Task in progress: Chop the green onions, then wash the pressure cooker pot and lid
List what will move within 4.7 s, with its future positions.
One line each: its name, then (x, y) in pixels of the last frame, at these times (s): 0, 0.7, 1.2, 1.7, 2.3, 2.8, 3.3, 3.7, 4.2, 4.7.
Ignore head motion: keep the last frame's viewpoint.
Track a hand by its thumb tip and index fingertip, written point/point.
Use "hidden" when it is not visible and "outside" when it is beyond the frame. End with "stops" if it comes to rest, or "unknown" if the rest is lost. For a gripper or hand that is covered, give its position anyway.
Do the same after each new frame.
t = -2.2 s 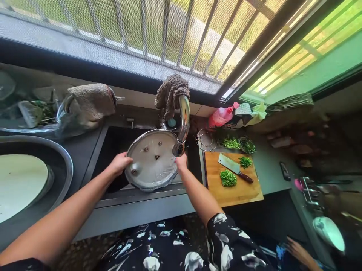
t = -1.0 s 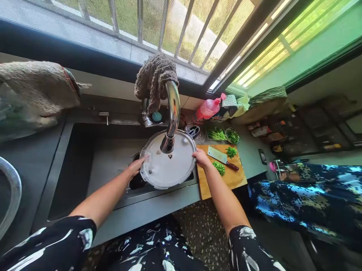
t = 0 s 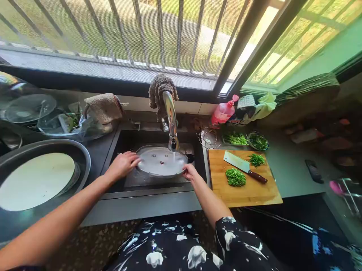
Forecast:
metal pressure cooker lid with black handles: (162, 161) (162, 164) (160, 167) (162, 164) (165, 162) (157, 162) (155, 162) (159, 163) (168, 168) (170, 166)
left hand: (141, 163)/(141, 161) (169, 156)/(169, 154) (170, 159)/(169, 157) unknown
right hand: (181, 168)/(181, 164) (181, 146)/(182, 146) (172, 152)/(170, 150) (174, 156)/(172, 147) (167, 157)/(168, 150) (172, 153)/(174, 149) (184, 149)/(187, 148) (176, 145)/(185, 142) (199, 143)/(195, 146) (184, 116)/(181, 114)

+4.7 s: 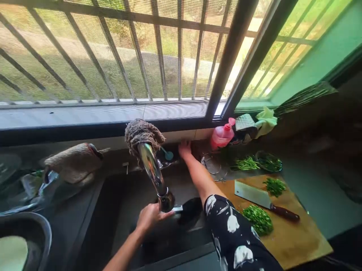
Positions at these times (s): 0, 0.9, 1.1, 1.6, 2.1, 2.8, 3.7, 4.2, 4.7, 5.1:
metal pressure cooker lid with black handles: (169, 224) (161, 232) (155, 240) (156, 239) (151, 241) (147, 243) (153, 241) (154, 238) (159, 234) (160, 237)
steel wool scrubber: hidden (182, 221) (173, 223) (172, 213) (167, 216) (160, 218) (167, 220) (167, 221) (169, 225) (172, 214)
left hand: (171, 211)/(167, 212) (171, 207)/(166, 213) (169, 210)/(163, 217) (167, 210)/(161, 219) (162, 209)/(155, 220) (161, 207)/(155, 218) (163, 208)/(156, 219) (165, 206)/(158, 218) (166, 205)/(161, 216) (166, 208)/(162, 218)
right hand: (180, 146)/(176, 144) (180, 227)/(185, 218) (162, 227)/(179, 216) (163, 222)/(175, 211) (163, 222)/(171, 214) (155, 228)/(168, 211) (164, 232)/(172, 216) (164, 233)/(173, 213) (163, 232)/(175, 209) (170, 225)/(177, 207)

